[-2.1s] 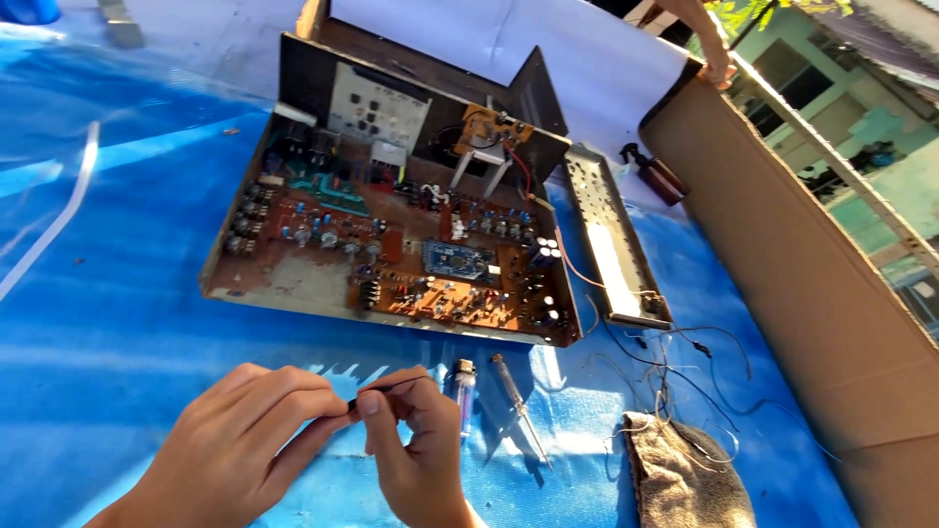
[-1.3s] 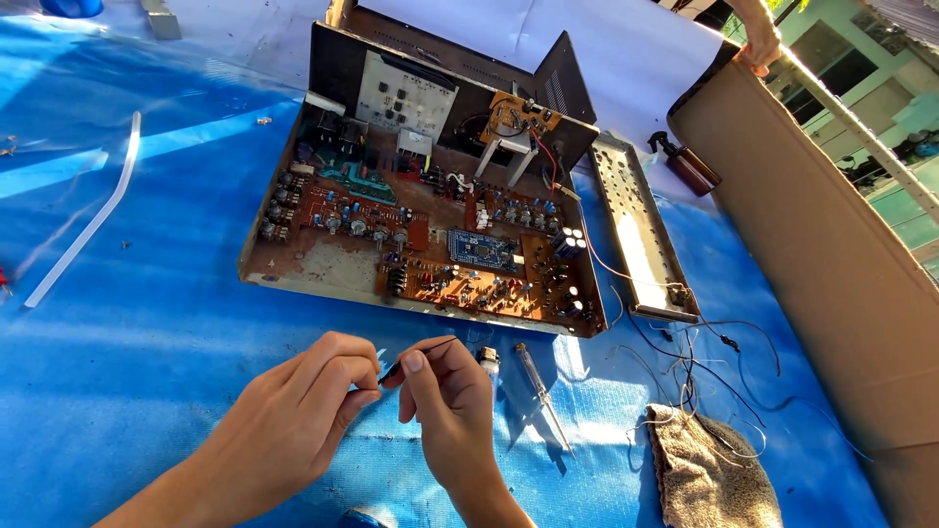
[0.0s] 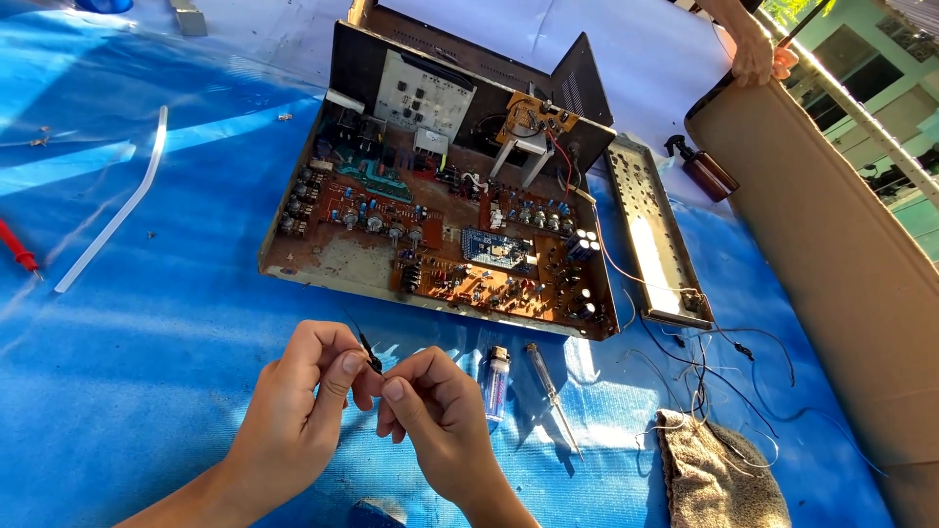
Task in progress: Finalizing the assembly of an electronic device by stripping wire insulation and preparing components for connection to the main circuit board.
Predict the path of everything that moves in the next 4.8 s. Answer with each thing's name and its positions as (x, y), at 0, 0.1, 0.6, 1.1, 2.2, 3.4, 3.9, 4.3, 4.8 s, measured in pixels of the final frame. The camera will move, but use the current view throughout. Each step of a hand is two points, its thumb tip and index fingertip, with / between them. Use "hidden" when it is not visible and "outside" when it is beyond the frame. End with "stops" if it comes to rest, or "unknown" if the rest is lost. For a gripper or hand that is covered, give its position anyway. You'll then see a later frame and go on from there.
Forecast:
thin black wire with taped splice: (373, 361) (378, 359) (389, 358) (375, 357) (389, 374) (392, 398) (405, 386) (412, 373) (400, 378)
left hand: (356, 359)/(363, 362) (363, 362)/(367, 366) (381, 372)/(371, 317) (377, 364)/(380, 316) (376, 375)/(365, 290) (378, 365)/(370, 316) (374, 365)/(361, 289) (377, 360)/(341, 263) (383, 377)/(361, 276)
right hand: (392, 382)/(386, 392) (398, 378)/(392, 387) (404, 375)/(401, 384) (387, 378)/(384, 383) (402, 371)/(397, 380) (404, 409)/(393, 403) (429, 397)/(410, 390) (387, 378)/(379, 369) (383, 387)/(385, 402)

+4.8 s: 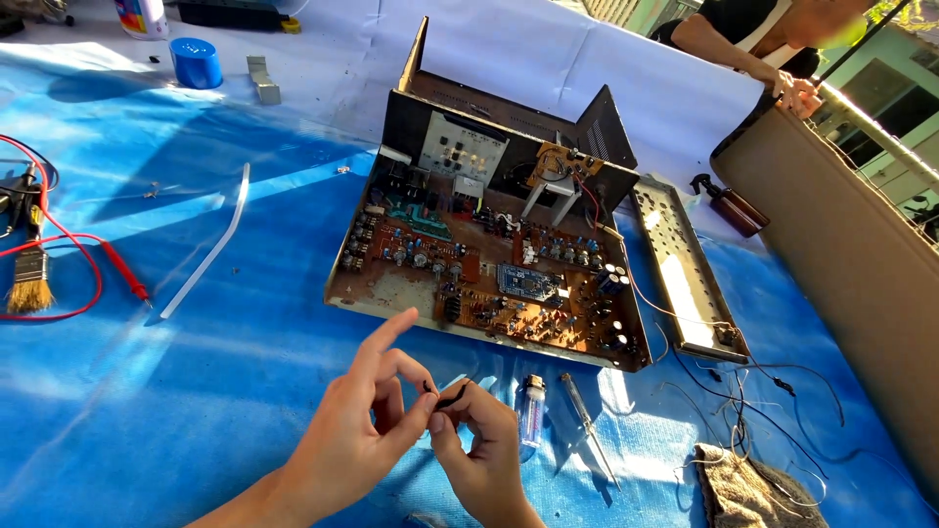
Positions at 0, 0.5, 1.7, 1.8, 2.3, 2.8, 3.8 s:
thin black wire with taped splice: (448, 400) (436, 397) (484, 386) (485, 387) (487, 386) (488, 385) (438, 383)
left hand: (434, 399)/(415, 308) (425, 388)/(415, 322) (395, 366)/(427, 368) (398, 372)/(427, 370) (405, 392)/(424, 392) (382, 361)/(394, 426) (435, 392)/(441, 402)
right hand: (432, 409)/(433, 424) (430, 412)/(429, 432) (480, 407)/(471, 417) (481, 406)/(472, 417) (485, 405)/(475, 414) (485, 406)/(475, 416) (446, 409)/(439, 411)

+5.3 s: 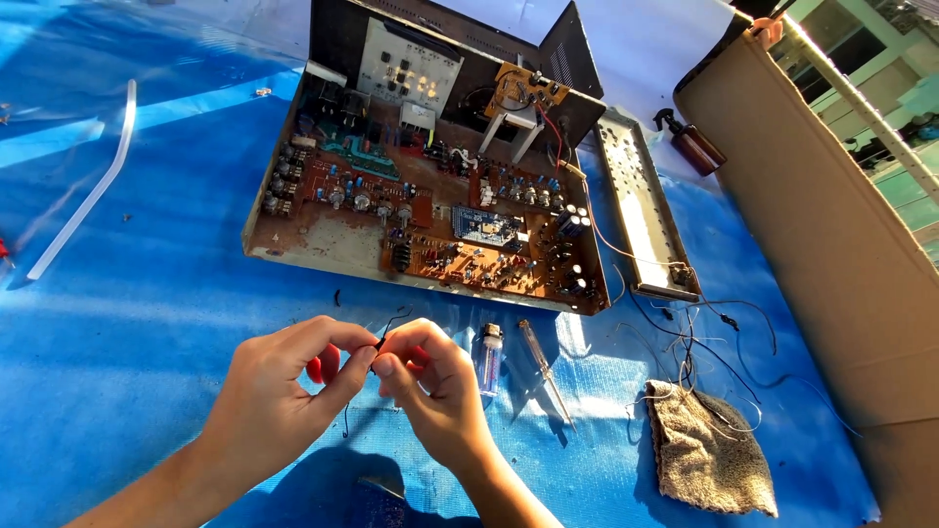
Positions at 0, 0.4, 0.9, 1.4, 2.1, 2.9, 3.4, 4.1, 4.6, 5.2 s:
thin black wire with taped splice: (379, 346) (368, 350) (362, 354) (401, 334) (411, 301) (423, 311) (421, 300) (429, 314) (429, 316) (411, 330)
left hand: (371, 359)/(374, 352) (365, 353)/(363, 365) (346, 363)/(348, 364) (387, 343)/(387, 342) (402, 310)/(395, 317) (405, 308)/(414, 316) (423, 312)/(424, 317) (423, 321)/(425, 324) (423, 332)/(422, 323) (416, 335)/(405, 334)
right hand: (378, 359)/(382, 361) (365, 367)/(375, 364) (370, 372)/(377, 378) (407, 347)/(403, 352) (415, 328)/(423, 330) (429, 322)/(422, 343) (428, 318)/(412, 333) (440, 315)/(432, 310) (439, 317)/(438, 317) (431, 319)/(425, 319)

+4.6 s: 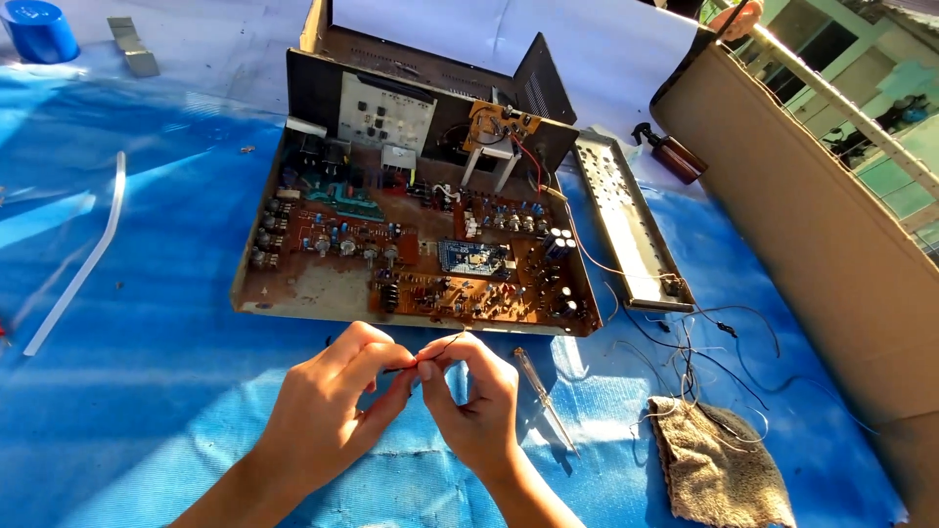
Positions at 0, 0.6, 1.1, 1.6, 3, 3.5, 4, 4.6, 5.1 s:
thin black wire with taped splice: (415, 361) (399, 375) (412, 359) (407, 360) (415, 364) (419, 370) (440, 363) (402, 408) (459, 346)
left hand: (411, 376)/(409, 368) (405, 380)/(394, 379) (409, 373)/(402, 347) (412, 366)/(406, 357) unknown
right hand: (425, 361)/(425, 361) (417, 364)/(411, 364) (441, 355)/(434, 351) (442, 353)/(431, 351) (440, 351)/(436, 360) (445, 352)/(440, 361) (468, 349)/(460, 354) (416, 377)/(403, 377) (407, 378)/(407, 384)

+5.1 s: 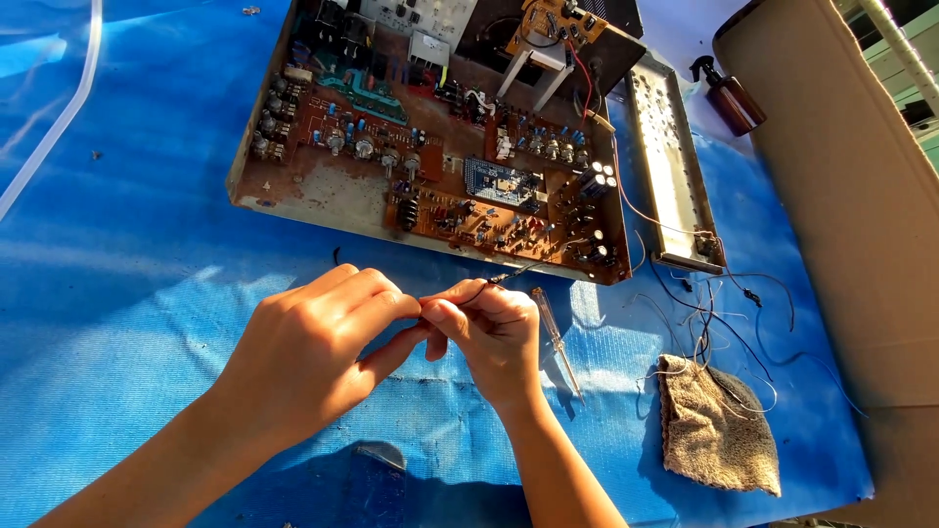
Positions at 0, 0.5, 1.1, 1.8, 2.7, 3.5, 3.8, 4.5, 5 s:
thin black wire with taped splice: (493, 280) (486, 287) (495, 306) (490, 284) (498, 279) (510, 278) (514, 282) (497, 291) (498, 289)
left hand: (423, 328)/(412, 320) (402, 353)/(397, 358) (400, 330)/(398, 351) (401, 344)/(432, 304) (406, 323)/(433, 267) (415, 323)/(429, 279) (415, 326)/(428, 290) (428, 333)/(416, 332) (413, 331)/(401, 328)
right hand: (430, 307)/(428, 313) (430, 331)/(434, 342) (435, 342)/(426, 356) (440, 319)/(447, 342) (438, 305)/(442, 324) (451, 302)/(447, 318) (455, 303)/(450, 320) (443, 309)/(442, 334) (442, 308)/(439, 329)

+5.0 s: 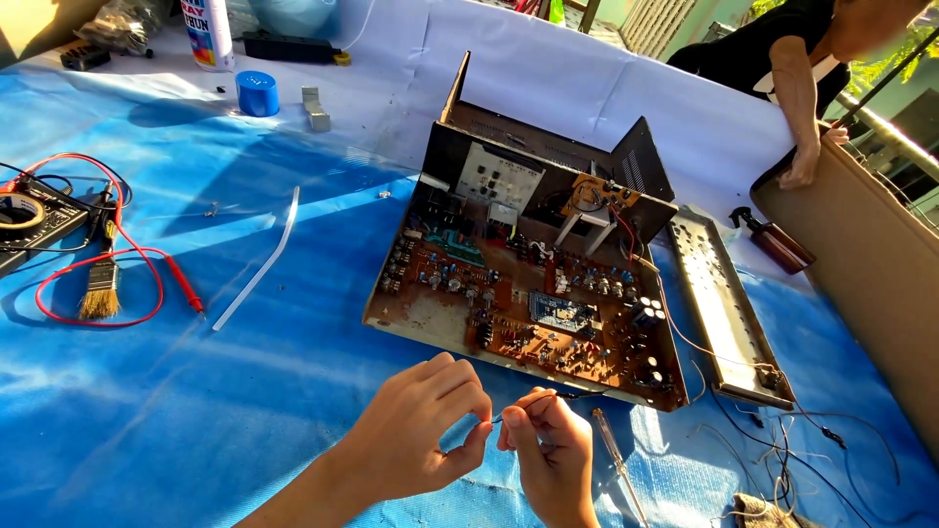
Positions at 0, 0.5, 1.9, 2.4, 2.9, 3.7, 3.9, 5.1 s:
thin black wire with taped splice: (558, 395) (573, 418) (596, 406) (552, 400) (543, 386) (502, 401) (499, 397) (500, 409)
left hand: (492, 422)/(482, 421) (492, 421)/(485, 418) (495, 501)/(498, 378) (482, 410)/(470, 414) (475, 399)/(463, 408) (489, 416)/(487, 409) (485, 412)/(481, 411) (489, 422)/(490, 411)
right hand: (513, 409)/(509, 429) (517, 417)/(514, 438) (537, 406)/(530, 421) (529, 395)/(518, 395) (555, 389)/(539, 386) (528, 403)/(510, 390) (525, 397)/(510, 390) (514, 403)/(510, 420)

